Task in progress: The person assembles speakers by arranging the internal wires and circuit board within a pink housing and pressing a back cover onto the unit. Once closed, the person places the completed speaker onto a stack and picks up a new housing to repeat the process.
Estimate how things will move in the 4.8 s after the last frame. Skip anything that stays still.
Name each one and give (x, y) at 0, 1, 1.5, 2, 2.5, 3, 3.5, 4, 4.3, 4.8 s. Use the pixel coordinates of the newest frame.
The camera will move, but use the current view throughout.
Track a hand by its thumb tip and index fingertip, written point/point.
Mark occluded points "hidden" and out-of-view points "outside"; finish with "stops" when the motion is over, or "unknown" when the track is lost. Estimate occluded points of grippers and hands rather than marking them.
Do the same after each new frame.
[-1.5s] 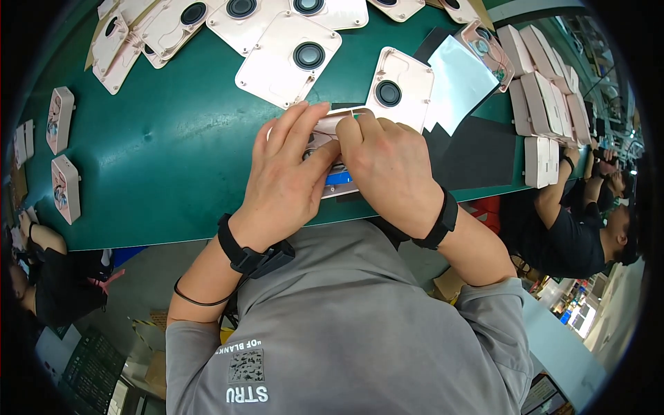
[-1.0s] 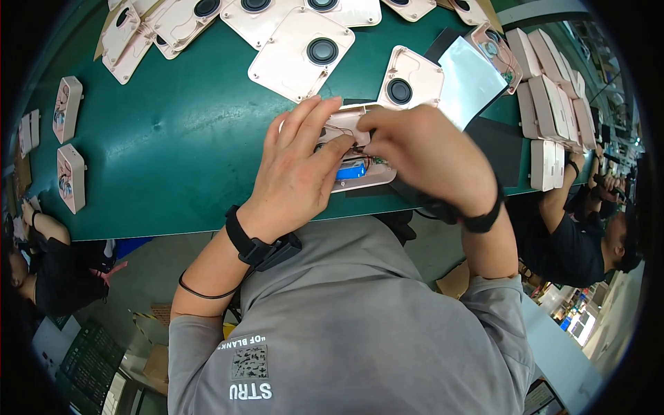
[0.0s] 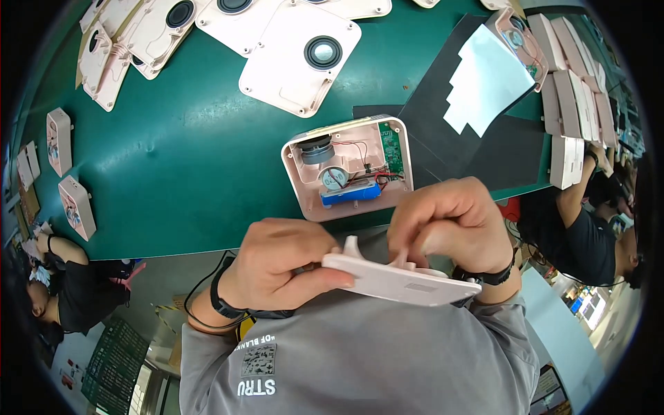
pink speaker housing: (348, 168) (332, 129) (335, 130) (356, 159) (349, 167) (497, 161) (546, 143) (566, 152) (580, 166) (569, 166)
pink back cover: (399, 280) (342, 164) (343, 163) (359, 165) (356, 168) (505, 162) (550, 144) hidden hidden hidden
pink speaker housing: (77, 207) (77, 207) (77, 207) (77, 207) (77, 207) (77, 207) (77, 207) (77, 207) (78, 194) (126, 175)
left hand: (346, 283)/(342, 254) (296, 175)/(299, 192) (299, 169)/(295, 192) (364, 212)/(363, 154) (349, 219)/(359, 162) (381, 212)/(393, 150) (346, 214)/(349, 177) (126, 182)/(89, 195) (99, 179)/(77, 207) (86, 173)/(62, 185)
right hand: (434, 243)/(405, 238) (393, 151)/(389, 124) (393, 144)/(391, 119) (385, 134)/(396, 115) (360, 147)/(388, 147) (517, 172)/(496, 168) (554, 162)/(538, 159) (562, 147)/(554, 143) (556, 144)/(547, 134) (363, 155)/(354, 127)

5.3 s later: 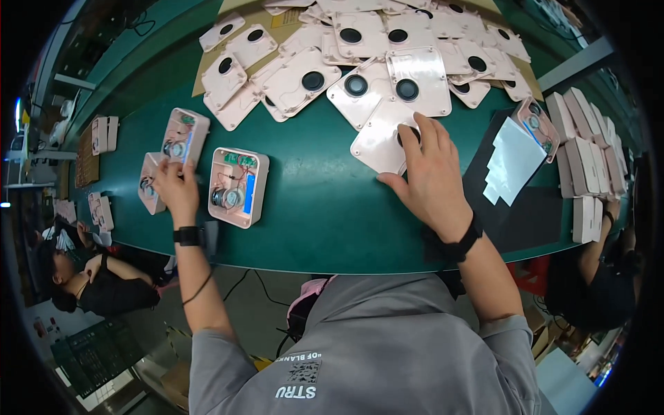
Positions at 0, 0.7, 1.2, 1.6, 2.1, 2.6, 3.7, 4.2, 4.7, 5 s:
pink speaker housing: (238, 187) (238, 187) (351, 206) (392, 213) (405, 212) (404, 212) (413, 211) stops
pink back cover: (387, 138) (429, 159) (467, 179) (459, 167) stops
pink speaker housing: (185, 138) (288, 153) stops
pink speaker housing: (154, 183) (221, 202) stops
left hand: (188, 164)/(180, 165) (291, 193)/(266, 179) (358, 238)/(315, 189) (368, 246)/(376, 177) (395, 241)/(392, 172) (400, 223)/(398, 181) (401, 221)/(419, 206) stops
right hand: (392, 171)/(404, 132) (438, 195)/(444, 172) (461, 205)/(469, 190) (468, 212)/(479, 192) (408, 240)/(406, 226) (423, 230)/(418, 219) (445, 220)/(444, 208) (432, 226)/(433, 216) (430, 211)/(434, 201) (434, 209)/(436, 185)

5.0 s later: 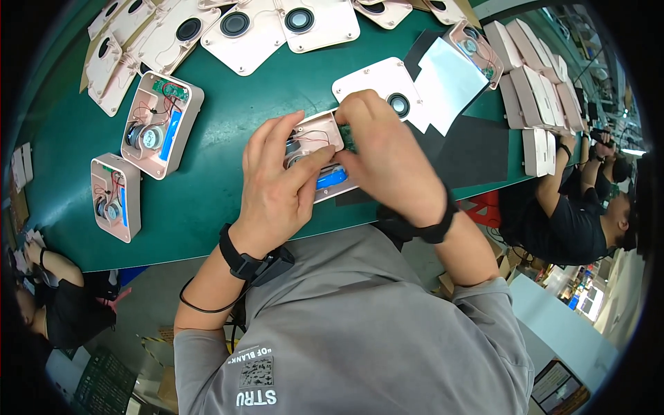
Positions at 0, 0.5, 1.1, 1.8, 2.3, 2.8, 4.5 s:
pink speaker housing: (320, 156) (322, 162) (314, 156) (297, 133) (297, 132) (305, 135) (548, 153)
pink back cover: (378, 92) (374, 99) (406, 210) (309, 165) (310, 161) (314, 161) (551, 153)
left hand: (307, 171)/(329, 152) (302, 180)/(310, 138) (334, 248)/(312, 179) (268, 187)/(267, 195) (271, 177)/(271, 189) (278, 169)/(261, 156) (180, 157)/(115, 123)
right hand: (349, 150)/(345, 120) (395, 129)/(393, 120) (444, 217)/(432, 215) (353, 137)/(349, 124) (353, 133)/(351, 121) (347, 124)/(349, 112) (558, 159)/(551, 170)

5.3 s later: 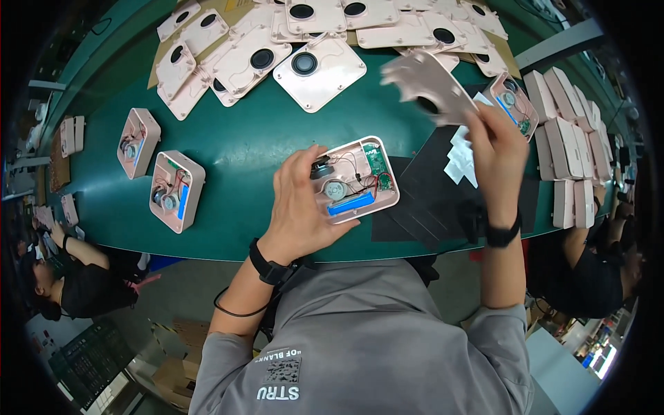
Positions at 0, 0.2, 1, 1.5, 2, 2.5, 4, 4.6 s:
pink speaker housing: (351, 181) (359, 184) (355, 191) (354, 192) (358, 191) (356, 191) (361, 189) (366, 191)
pink back cover: (431, 88) (443, 139) (435, 145) (435, 145) (435, 145) (435, 145) (435, 145) (472, 149)
left hand: (346, 217)/(316, 143) (350, 220)/(327, 143) (366, 220)/(338, 152) (364, 215)/(336, 151) (352, 205)/(337, 151) (352, 202)/(346, 159) (348, 199)/(363, 186) (350, 207)/(343, 158)
right hand: (456, 115)/(457, 108) (460, 179)/(464, 162) (373, 196)/(370, 181) (370, 194)/(366, 180) (369, 214)/(365, 204) (375, 198)/(373, 185) (401, 190)/(396, 174) (498, 162)/(492, 150)

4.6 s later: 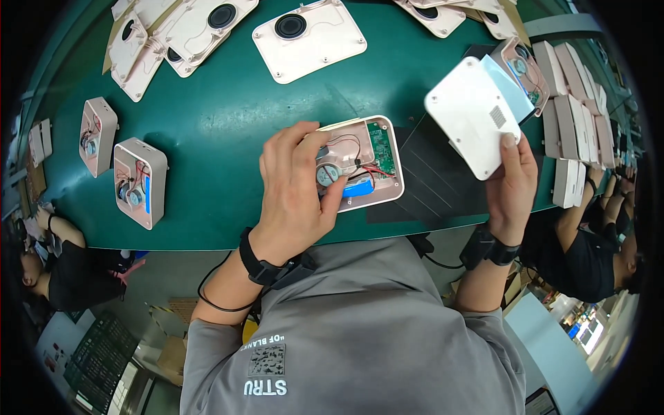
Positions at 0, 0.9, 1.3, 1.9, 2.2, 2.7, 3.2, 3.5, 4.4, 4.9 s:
pink speaker housing: (353, 166) (317, 120) (313, 115) (321, 115) (343, 145) (354, 173) (483, 187) (550, 198) (555, 186) (555, 186)
pink back cover: (473, 116) (348, 184) (347, 178) (346, 175) (356, 172) (342, 174) (454, 168) (547, 193) hidden hidden
pink speaker housing: (140, 183) (140, 183) (140, 183) (140, 183) (140, 183) (140, 183) (140, 183) (140, 183) (182, 164) (355, 175)
pink back cover: (309, 39) (309, 39) (309, 39) (309, 39) (309, 39) (309, 39) (309, 39) (309, 39) (310, 42) (444, 98)
left hand: (335, 182)/(324, 129) (295, 182)/(293, 191) (294, 180)/(293, 190) (298, 171)/(288, 183) (336, 184)/(324, 145) (347, 220)/(351, 158) (353, 229)/(315, 148) (195, 190)/(117, 183) (208, 187)/(131, 166) (359, 208)/(335, 127)
right hand: (505, 135)/(496, 119) (397, 155)/(393, 133) (393, 147)/(391, 125) (389, 139)/(388, 114) (382, 136)/(389, 116) (348, 156)/(372, 160) (492, 191)/(479, 190) (552, 207)/(535, 205) (361, 50)/(363, 41) (453, 143)/(459, 137)

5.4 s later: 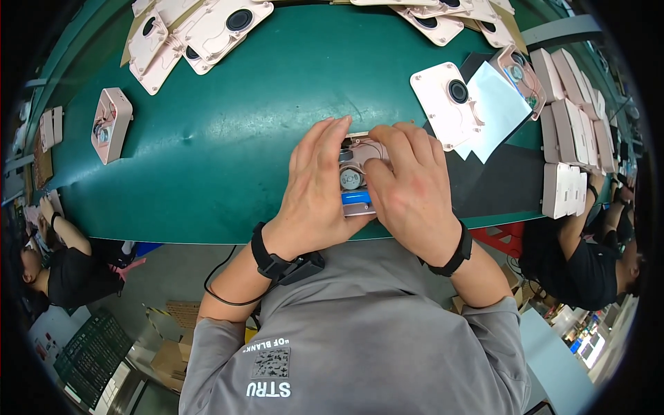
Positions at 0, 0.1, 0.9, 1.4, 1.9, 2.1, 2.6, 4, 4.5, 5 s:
pink speaker housing: (363, 174) (365, 173) (362, 171) (364, 171) (366, 171) (370, 171) (368, 169) (373, 172) (360, 164) (361, 146)
pink back cover: (446, 105) (446, 105) (446, 105) (446, 105) (446, 105) (446, 105) (446, 105) (463, 150) (430, 195) (365, 173)
left hand: (368, 199)/(350, 119) (366, 201)/(349, 121) (346, 191)/(344, 121) (355, 184)/(356, 131) (354, 181)/(376, 152) (354, 180)/(380, 161) (355, 178)/(378, 165) (356, 185)/(352, 134) (340, 201)/(330, 178) (313, 176)/(307, 184)
right hand: (377, 176)/(374, 161) (378, 176)/(375, 163) (370, 189)/(369, 178) (382, 184)/(383, 172) (384, 176)/(381, 158) (418, 190)/(418, 169) (395, 183)/(389, 170) (464, 129)/(475, 102) (493, 154)/(485, 146) (418, 160)/(415, 145)

